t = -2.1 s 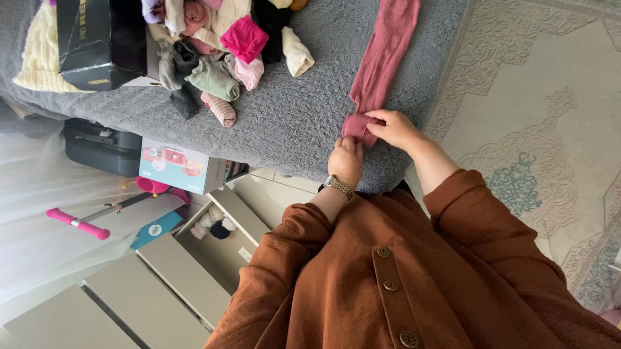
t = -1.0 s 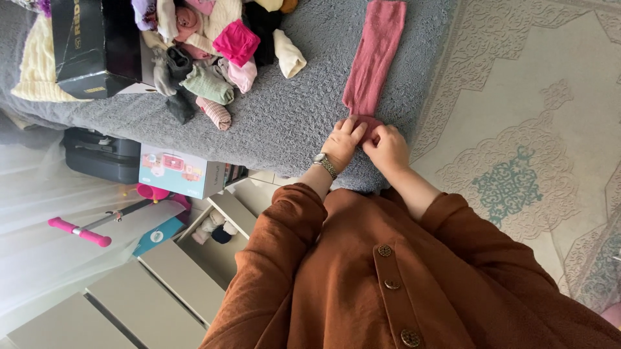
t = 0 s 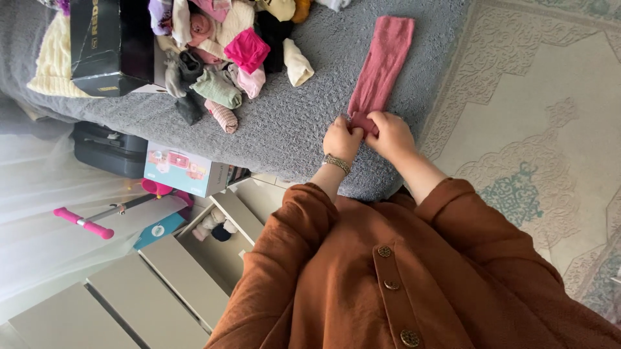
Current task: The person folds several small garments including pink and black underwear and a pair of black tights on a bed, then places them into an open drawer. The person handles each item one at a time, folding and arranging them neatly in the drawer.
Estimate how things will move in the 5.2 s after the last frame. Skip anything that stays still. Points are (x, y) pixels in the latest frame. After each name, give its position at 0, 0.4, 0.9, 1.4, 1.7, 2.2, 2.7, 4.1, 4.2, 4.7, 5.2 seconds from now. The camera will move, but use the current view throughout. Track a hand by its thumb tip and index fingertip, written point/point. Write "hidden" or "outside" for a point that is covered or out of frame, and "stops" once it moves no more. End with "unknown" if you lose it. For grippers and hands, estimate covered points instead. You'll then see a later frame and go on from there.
dusty pink tights: (378, 82) (384, 81) (391, 79) (394, 72) (394, 84) (392, 85) (391, 81) (389, 75) (389, 79) (386, 76) (377, 94)
left hand: (357, 131)/(349, 130) (361, 130)/(355, 124) (366, 127)/(366, 117) (387, 107)/(368, 92) (380, 145)/(367, 124) (387, 143)/(387, 116) (388, 111)/(384, 100) (383, 118)/(382, 98) (383, 114)/(383, 94) (386, 99)/(375, 92) (386, 79)/(364, 73)
right hand: (369, 134)/(368, 117) (375, 124)/(373, 108) (390, 118)/(381, 102) (405, 74)/(398, 63) (397, 118)/(388, 106) (395, 111)/(394, 104) (389, 120)/(388, 102) (389, 109)/(389, 87) (391, 107)/(388, 84) (384, 105)/(386, 77) (378, 114)/(379, 100)

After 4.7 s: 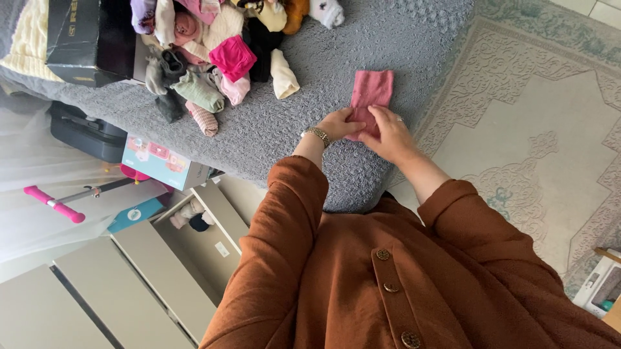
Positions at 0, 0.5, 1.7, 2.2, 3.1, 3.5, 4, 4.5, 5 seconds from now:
dusty pink tights: (369, 105) (359, 120) (367, 131) (363, 137) (335, 130) (328, 162) (334, 198) (312, 158) (262, 183)
left hand: (366, 128)/(358, 117) (369, 106)/(350, 96) (373, 156)/(369, 152) (349, 150)/(342, 133) (311, 128)/(309, 139) (305, 134)/(308, 127) (315, 145)/(324, 150) (288, 176)/(280, 156) (249, 194)/(234, 164)
right hand: (363, 135)/(369, 107) (357, 141)/(361, 126) (363, 132)/(376, 131) (358, 149)/(372, 129) (342, 127)/(341, 119) (322, 157)/(311, 156) (337, 210)/(331, 209) (280, 173)/(268, 161) (269, 208)/(257, 176)

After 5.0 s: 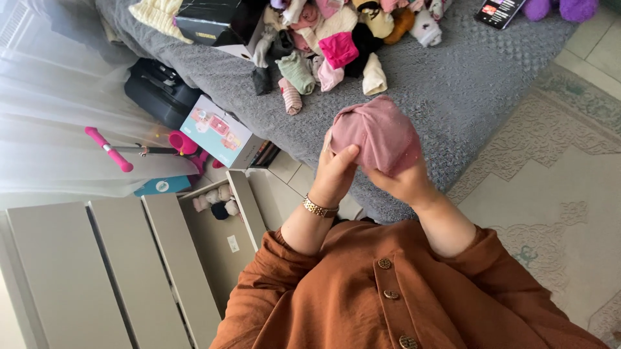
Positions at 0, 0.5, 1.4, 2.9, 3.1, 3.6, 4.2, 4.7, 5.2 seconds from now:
dusty pink tights: (376, 136) (346, 153) (267, 295) hidden hidden hidden hidden (216, 218) (216, 218)
left hand: (355, 146)/(343, 120) (340, 177)/(313, 137) outside/(221, 317) unknown
right hand: (392, 150)/(381, 126) (363, 163)/(374, 133) (268, 328)/(240, 292) (260, 306)/(261, 304) (257, 306)/(256, 304) (254, 304)/(253, 303) (258, 309)/(256, 306) (281, 306)/(282, 298) (333, 273)/(335, 264)

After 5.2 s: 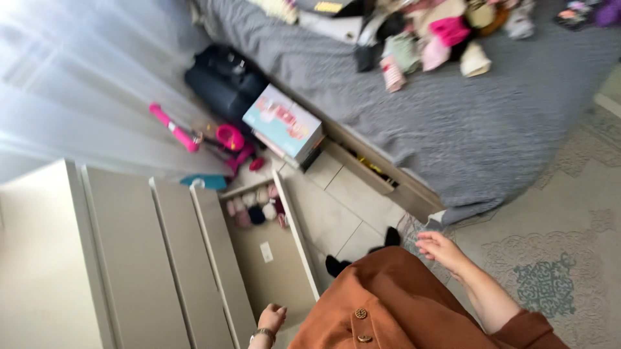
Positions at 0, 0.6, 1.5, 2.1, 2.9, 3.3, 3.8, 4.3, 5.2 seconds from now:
hot pink underwear: (449, 31) (449, 31) (443, 20) (468, 25) (514, 74) (508, 110) (475, 115) (481, 107) (477, 114)
left hand: (286, 307)/(286, 311) (351, 251)/(345, 252) (448, 56)/(448, 40) (455, 31)/(456, 26) (481, 60)/(478, 61) (453, 101)/(449, 95) (453, 146)/(446, 144) (465, 149)/(463, 142) (453, 142)/(447, 145)
right hand: (419, 244)/(416, 237) (478, 189)/(475, 181) (470, 160)/(483, 150) (470, 149)/(479, 143) (513, 110)/(517, 106) (527, 116)/(524, 112) (467, 153)/(469, 146) (469, 116)/(463, 107) (468, 147)/(471, 141)

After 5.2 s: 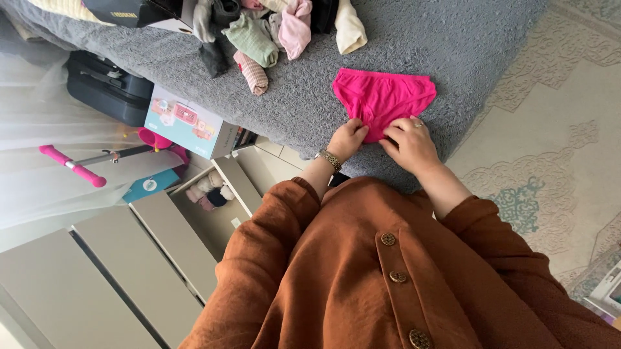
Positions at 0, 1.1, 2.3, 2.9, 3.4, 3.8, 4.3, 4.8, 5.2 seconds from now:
hot pink underwear: (382, 102) (381, 104) (386, 103) (380, 104) (375, 96) (374, 96) (388, 95) (397, 92) (391, 92)
left hand: (368, 128)/(365, 129) (360, 127)/(353, 129) (365, 84)/(346, 75) (356, 91)/(341, 97) (340, 94)/(337, 91) (343, 81)/(332, 87) (356, 82)/(351, 79) (395, 102)/(388, 94) (383, 97)/(382, 84)
right hand: (380, 141)/(384, 132) (387, 137)/(390, 134) (375, 119)/(381, 92) (364, 152)/(367, 130) (377, 95)/(378, 90) (369, 91)/(368, 85) (363, 112)/(363, 90) (420, 94)/(436, 80) (397, 88)/(406, 85)

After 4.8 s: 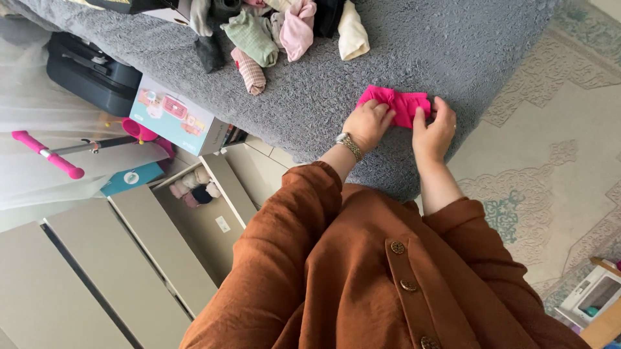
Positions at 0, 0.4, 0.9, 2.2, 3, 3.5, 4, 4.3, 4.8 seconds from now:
hot pink underwear: (396, 106) (391, 105) (375, 101) (364, 110) (372, 96) (368, 102) (367, 102) (362, 100) (353, 128)
left hand: (393, 115)/(387, 107) (382, 109)/(381, 96) (366, 98)/(366, 96) (370, 104)/(364, 97) (360, 102)/(359, 107) (347, 96)/(349, 94) (366, 89)/(360, 94) (350, 87)/(348, 91) (328, 122)/(326, 124)
right hand: (418, 109)/(435, 97) (397, 102)/(406, 99) (365, 107)/(371, 98) (375, 99)/(380, 97) (392, 87)/(396, 89) (388, 96)/(391, 101) (388, 95)/(391, 98) (396, 92)/(395, 92) (355, 140)/(363, 129)

